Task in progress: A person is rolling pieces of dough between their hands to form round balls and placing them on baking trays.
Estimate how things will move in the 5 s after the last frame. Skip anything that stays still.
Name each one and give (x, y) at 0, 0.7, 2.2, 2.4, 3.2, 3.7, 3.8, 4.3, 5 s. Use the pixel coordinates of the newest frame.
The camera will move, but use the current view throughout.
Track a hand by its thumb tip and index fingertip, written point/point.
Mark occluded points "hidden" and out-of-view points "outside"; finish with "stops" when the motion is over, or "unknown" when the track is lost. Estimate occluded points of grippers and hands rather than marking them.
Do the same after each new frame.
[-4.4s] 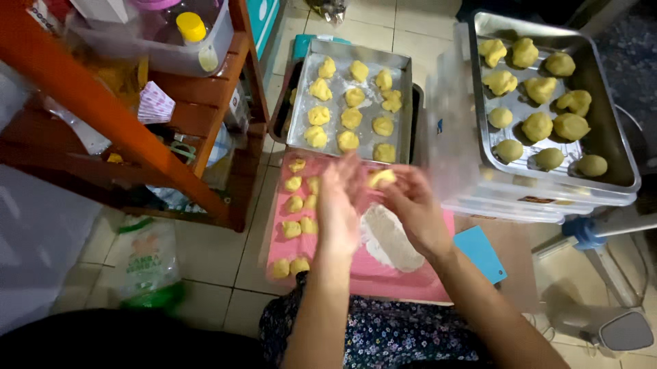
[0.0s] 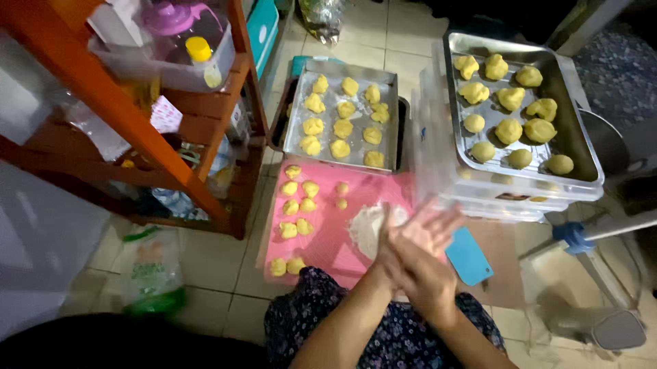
yellow dough ball: hidden hidden hidden (416, 245) (396, 261) (414, 238) (402, 256) (416, 236) hidden
left hand: (391, 204)/(453, 202) (382, 201)/(430, 185) (386, 210)/(450, 205) (378, 205)/(436, 200) (378, 203)/(429, 192) (364, 205)/(407, 189) (367, 203)/(409, 187) (385, 199)/(422, 198) (391, 207)/(444, 204)
right hand: (400, 249)/(404, 229) (400, 256)/(396, 236) (388, 254)/(399, 229) (397, 240)/(415, 221) (381, 262)/(393, 229) (385, 239)/(396, 224) (380, 249)/(390, 226) (390, 231)/(402, 239) (380, 259)/(388, 235)

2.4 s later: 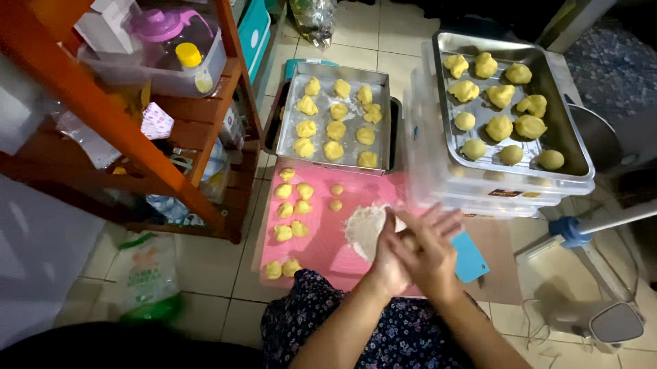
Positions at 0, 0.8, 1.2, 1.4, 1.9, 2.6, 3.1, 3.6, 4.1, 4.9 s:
yellow dough ball: (410, 243) (389, 258) (407, 236) (396, 254) (409, 234) hidden hidden (395, 256) (407, 236) (393, 256)
left hand: (371, 203)/(428, 197) (370, 201)/(421, 190) (358, 204)/(400, 186) (360, 202)/(402, 185) (378, 197)/(415, 196) (384, 205)/(436, 201) (358, 203)/(399, 189) (358, 200)/(401, 185) (367, 206)/(406, 209) (373, 209)/(425, 194)
right hand: (390, 238)/(408, 219) (375, 260)/(386, 227) (379, 237)/(388, 222) (373, 247)/(383, 224) (382, 230)/(395, 237) (374, 257)/(381, 233) (380, 252)/(387, 227) (370, 253)/(379, 225) (386, 233)/(388, 219) (373, 253)/(390, 229)

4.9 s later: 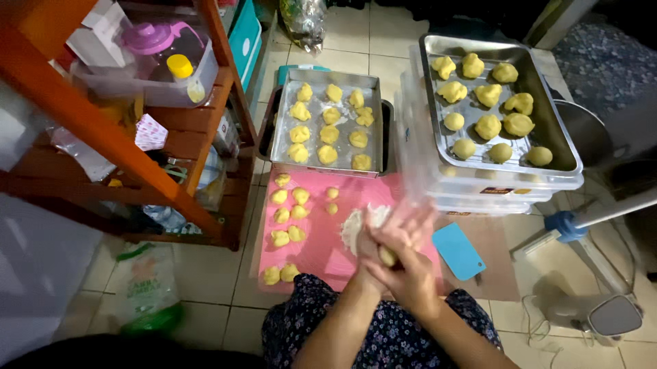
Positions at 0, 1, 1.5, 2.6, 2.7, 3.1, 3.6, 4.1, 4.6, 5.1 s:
yellow dough ball: (387, 255) (394, 262) hidden (394, 216) (396, 216) (399, 218) (394, 214) (391, 224) (392, 215) (386, 218)
left hand: (366, 210)/(417, 193) (355, 200)/(396, 179) (347, 214)/(390, 190) (391, 208)/(407, 210) (391, 210)/(406, 210) (393, 200)/(404, 201) (391, 213)/(391, 200) (389, 207)/(402, 210) (399, 213)/(401, 201) (387, 207)/(396, 204)
right hand: (368, 253)/(383, 228) (360, 256)/(368, 231) (369, 245)/(375, 216) (401, 225)/(404, 202) (398, 226)/(400, 201) (413, 216)/(409, 201) (410, 217)/(408, 201) (404, 221)/(401, 214) (400, 219)/(409, 215) (410, 217)/(403, 214)

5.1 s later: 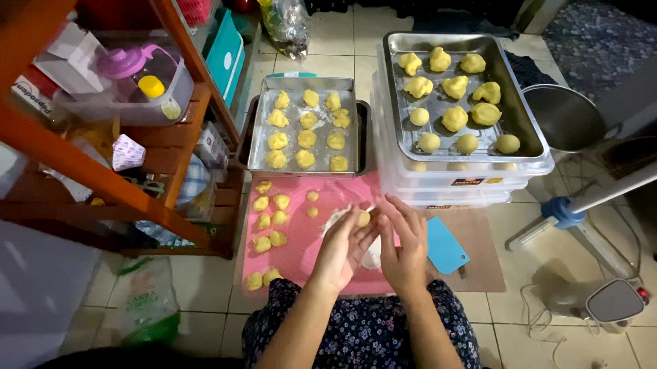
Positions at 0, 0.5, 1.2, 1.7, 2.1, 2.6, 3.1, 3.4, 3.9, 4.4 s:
yellow dough ball: (362, 218) (369, 211) (368, 235) (331, 229) (314, 242) stops
small yellow dough ball: (312, 212) (312, 212) (312, 212) (312, 212) (312, 212) (312, 212) (312, 212) (312, 212) (323, 198) (325, 193)
left hand: (358, 208)/(370, 204) (351, 202)/(377, 210) (432, 294)/(425, 288) (410, 206)/(426, 216) (424, 218)/(441, 225) (415, 208)/(429, 211) (414, 203)/(427, 205) (418, 206)/(431, 209) stops
right hand: (378, 216)/(371, 214) (368, 223)/(372, 203) (370, 239)/(366, 234) (327, 227)/(328, 224) (310, 243)/(310, 242) (321, 199)/(323, 196) (311, 198)/(314, 185) (320, 196)/(313, 184) (323, 204)/(325, 194) (329, 197)/(328, 193)

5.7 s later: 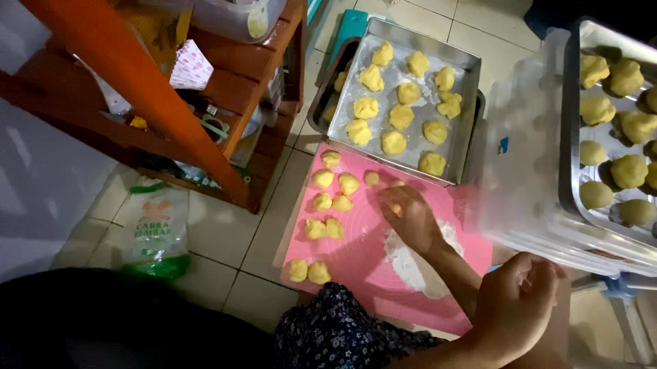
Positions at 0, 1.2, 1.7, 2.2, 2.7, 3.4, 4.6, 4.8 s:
yellow dough piece: (348, 183) (345, 179) (347, 176) (370, 183) (479, 244) hidden hidden hidden
left hand: (543, 267)/(562, 279) (538, 258)/(555, 271) (535, 251)/(554, 260) (517, 228)/(535, 231) (447, 193)/(531, 192) (436, 215)/(487, 218) (433, 224)/(472, 222) (435, 214)/(494, 216)
right hand: (376, 203)/(377, 194) (350, 174)/(341, 173) (354, 172)/(345, 167) (381, 186)/(370, 170) (496, 249)/(495, 241) (460, 251)/(459, 238) (436, 278)/(444, 272) (417, 289)/(430, 285)

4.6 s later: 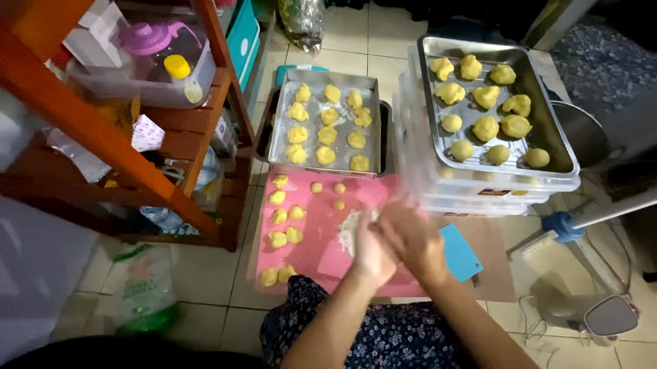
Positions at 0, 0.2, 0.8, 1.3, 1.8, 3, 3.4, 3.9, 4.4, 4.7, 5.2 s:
yellow dough piece: hidden hidden hidden hidden hidden hidden (392, 238) (388, 243) (383, 249) (380, 249) (397, 231)
left hand: (364, 203)/(395, 194) (361, 193)/(403, 184) (360, 200)/(406, 188) (391, 202)/(437, 205) (375, 207)/(417, 198) (357, 191)/(401, 192) (353, 188)/(394, 184) (351, 192)/(386, 184) (345, 202)/(394, 186) (349, 198)/(388, 193) (346, 200)/(390, 185)
right hand: (380, 244)/(384, 238) (362, 253)/(373, 249) (368, 243)/(370, 228) (370, 246)/(372, 232) (383, 239)/(384, 228) (362, 231)/(375, 232) (399, 205)/(446, 202) (367, 231)/(370, 216) (364, 243)/(377, 218) (364, 250)/(377, 223) (370, 228)/(382, 202)

